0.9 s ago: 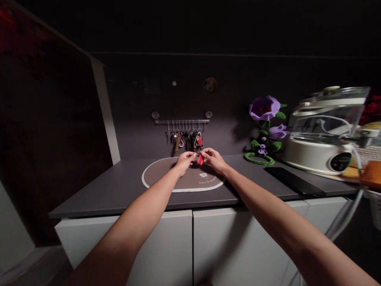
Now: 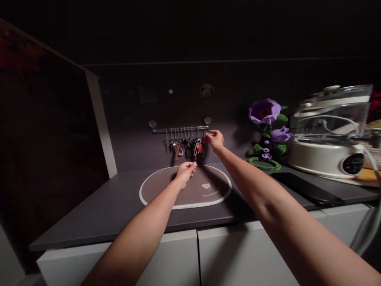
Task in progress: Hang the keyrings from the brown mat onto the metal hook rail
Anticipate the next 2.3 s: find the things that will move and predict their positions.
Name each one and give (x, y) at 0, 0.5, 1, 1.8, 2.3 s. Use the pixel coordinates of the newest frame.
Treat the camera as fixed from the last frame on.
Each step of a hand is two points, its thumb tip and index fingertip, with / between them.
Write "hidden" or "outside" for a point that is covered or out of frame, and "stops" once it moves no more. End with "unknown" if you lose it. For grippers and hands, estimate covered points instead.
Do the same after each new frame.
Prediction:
left hand: (197, 162)/(197, 166) (197, 162)/(196, 165) (196, 162)/(195, 165) (186, 185)/(172, 151) (182, 194)/(164, 161)
right hand: (207, 133)/(209, 132) (204, 135)/(205, 133) (205, 139)/(205, 135) (199, 178)/(210, 148) (199, 188)/(207, 156)

